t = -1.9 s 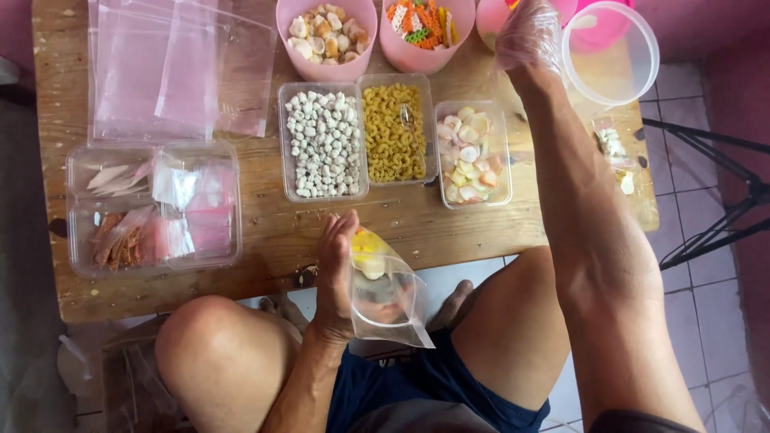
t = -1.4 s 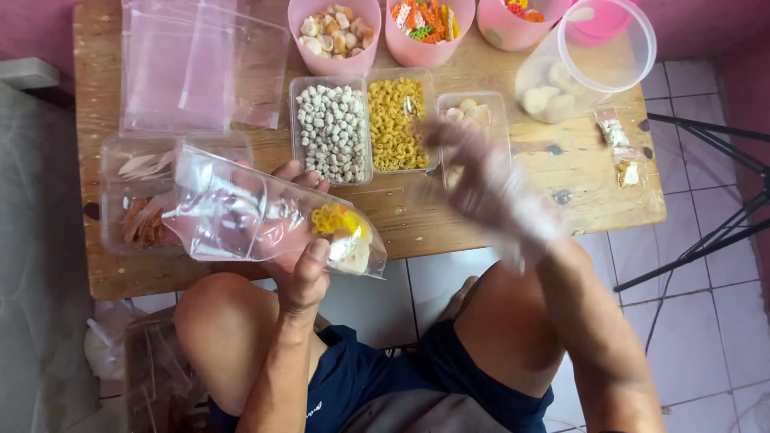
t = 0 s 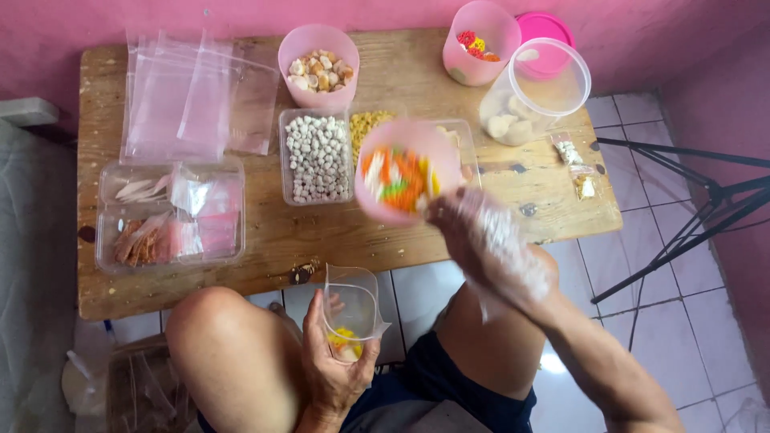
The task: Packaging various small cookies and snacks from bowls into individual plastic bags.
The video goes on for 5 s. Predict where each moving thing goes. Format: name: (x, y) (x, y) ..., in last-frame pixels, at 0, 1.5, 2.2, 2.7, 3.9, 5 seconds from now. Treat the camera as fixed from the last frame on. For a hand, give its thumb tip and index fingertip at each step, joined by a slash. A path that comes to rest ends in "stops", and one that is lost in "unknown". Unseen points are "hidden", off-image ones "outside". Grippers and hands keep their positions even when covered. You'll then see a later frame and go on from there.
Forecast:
pink bowl of orange lattice crackers: (405, 172) (353, 238) stops
left hand: (376, 337)/(320, 293) (380, 320)/(321, 294) stops
right hand: (437, 218)/(432, 212) (351, 234)/(353, 239) (360, 235)/(364, 232) (367, 277)/(357, 268) (362, 234)/(366, 224) (367, 254)/(366, 233)

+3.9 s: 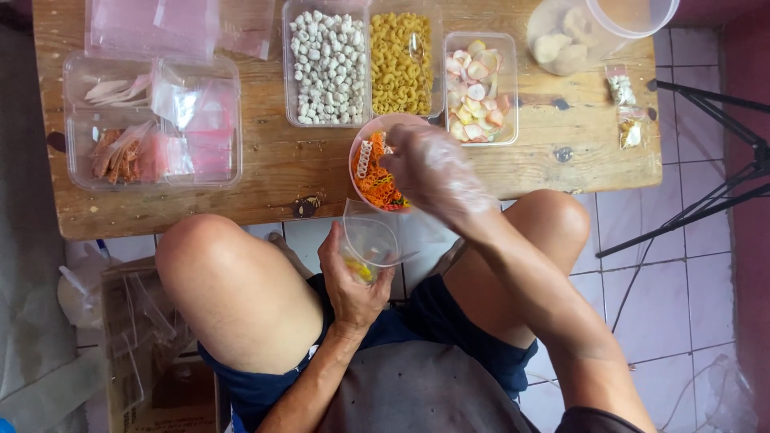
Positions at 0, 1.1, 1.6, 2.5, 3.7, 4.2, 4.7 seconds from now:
clear plastic zip bag with mixed snacks: (369, 247) (367, 243) (368, 241) (370, 246) (333, 267) (316, 242) (346, 223)
pink bowl of orange lattice crackers: (395, 164) (395, 164) (395, 164) (395, 164) (395, 164) (439, 147) outside
left hand: (398, 255)/(338, 222) (395, 252)/(337, 220) (397, 251)/(338, 218) (405, 262)/(350, 224) (380, 309)/(314, 230) (385, 254)/(294, 179) (401, 224)/(317, 154)
right hand: (383, 159)/(388, 148) (393, 182)/(394, 157) (388, 162)/(380, 157) (385, 133)/(388, 126) (421, 197)/(415, 176) (436, 202)/(432, 198) outside

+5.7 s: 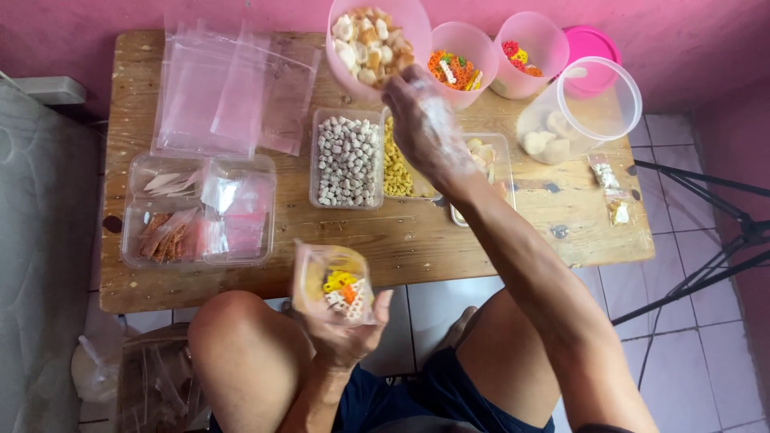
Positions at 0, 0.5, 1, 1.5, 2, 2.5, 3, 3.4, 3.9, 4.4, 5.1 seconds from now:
clear plastic zip bag with mixed snacks: (333, 285) (355, 340) (378, 340) (385, 322) (379, 319) (378, 323) (380, 319) stops
pink bowl of brown and white snacks: (378, 43) (413, 268) (395, 251) stops
left hand: (385, 297)/(307, 254) (385, 340)/(311, 305) (406, 352)/(344, 314) (402, 338)/(348, 301) (400, 332)/(347, 296) (398, 329)/(350, 299) (397, 325)/(350, 298) stops
right hand: (388, 89)/(386, 94) (445, 315)/(423, 301) (421, 272)/(421, 260) (400, 252)/(400, 244) (403, 261)/(406, 248) (409, 247)/(409, 244) (407, 239)/(405, 233) (397, 292)/(391, 291) (410, 243)/(403, 244) (388, 267)/(402, 245) (411, 266)/(406, 246)

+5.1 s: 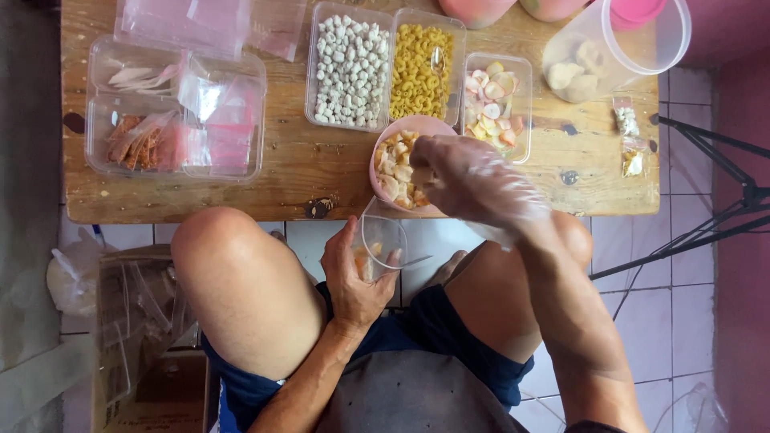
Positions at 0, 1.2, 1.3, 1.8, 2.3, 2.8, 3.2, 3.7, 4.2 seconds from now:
clear plastic zip bag with mixed snacks: (385, 242) (354, 271) (359, 269) (351, 260) (368, 240) (415, 151) (423, 148) (438, 151) (443, 156)
pink bowl of brown and white snacks: (415, 165) (454, 28) outside outside outside stops
left hand: (401, 251)/(357, 218) (404, 268)/(318, 204) (406, 268)/(322, 205) (396, 268)/(324, 204) (414, 250)/(346, 186) (464, 166)/(394, 94) (467, 177)/(398, 106) (457, 183)/(412, 100) (451, 193)/(419, 117)
right hand: (424, 194)/(421, 172) (457, 112)/(458, 108) (443, 19)/(444, 17) outside (620, 144)/(635, 123) (544, 136)/(564, 122) (499, 129)/(500, 118) (487, 146)/(480, 132) (521, 113)/(518, 106)

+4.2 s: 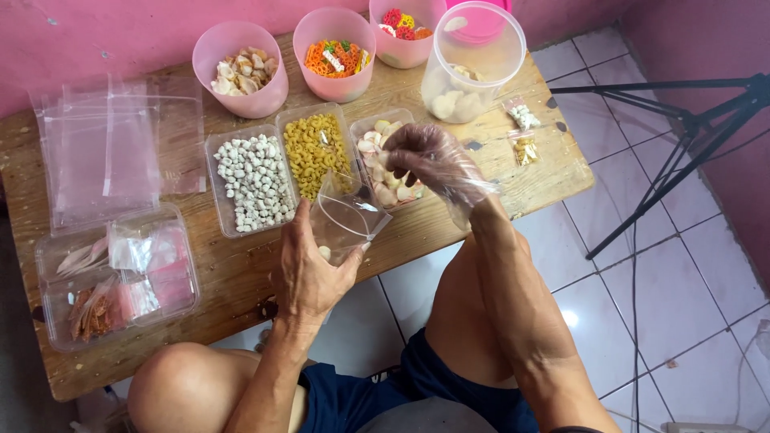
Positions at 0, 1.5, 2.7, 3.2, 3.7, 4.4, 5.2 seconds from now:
clear plastic zip bag with mixed snacks: (344, 220) (344, 210) (344, 207) (341, 206) (326, 220) (335, 209) (334, 206)
left hand: (366, 248)/(308, 199) (368, 237)/(311, 196) (369, 231)/(309, 186) (369, 231)/(307, 186) (368, 232)/(282, 182) (354, 234)/(280, 181) (358, 235)/(285, 180)
right hand: (385, 162)/(385, 155) (393, 152)/(394, 152) (374, 141)/(376, 139) (374, 137)/(380, 127) (393, 151)/(394, 152) (395, 143)/(386, 135) (384, 174)/(382, 167)

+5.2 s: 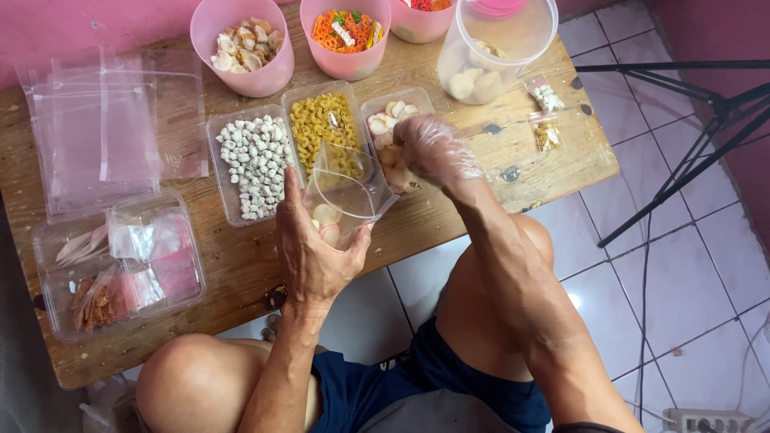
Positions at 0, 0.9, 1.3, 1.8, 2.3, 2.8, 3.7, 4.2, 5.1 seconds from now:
clear plastic zip bag with mixed snacks: (344, 195) (348, 198) (318, 225) (353, 202) (362, 201) stops
left hand: (369, 225)/(291, 168) (370, 223)/(294, 167) (383, 235)/(279, 205) (387, 242)/(311, 174) (387, 234)/(325, 178) stops
right hand: (397, 159)/(395, 151) (379, 154)/(377, 142) (427, 169)/(420, 159) (411, 149)/(411, 147) (395, 139)/(396, 139) (409, 149)/(408, 150) (419, 147)/(411, 144) (405, 143)/(399, 137) (409, 147)/(407, 140)

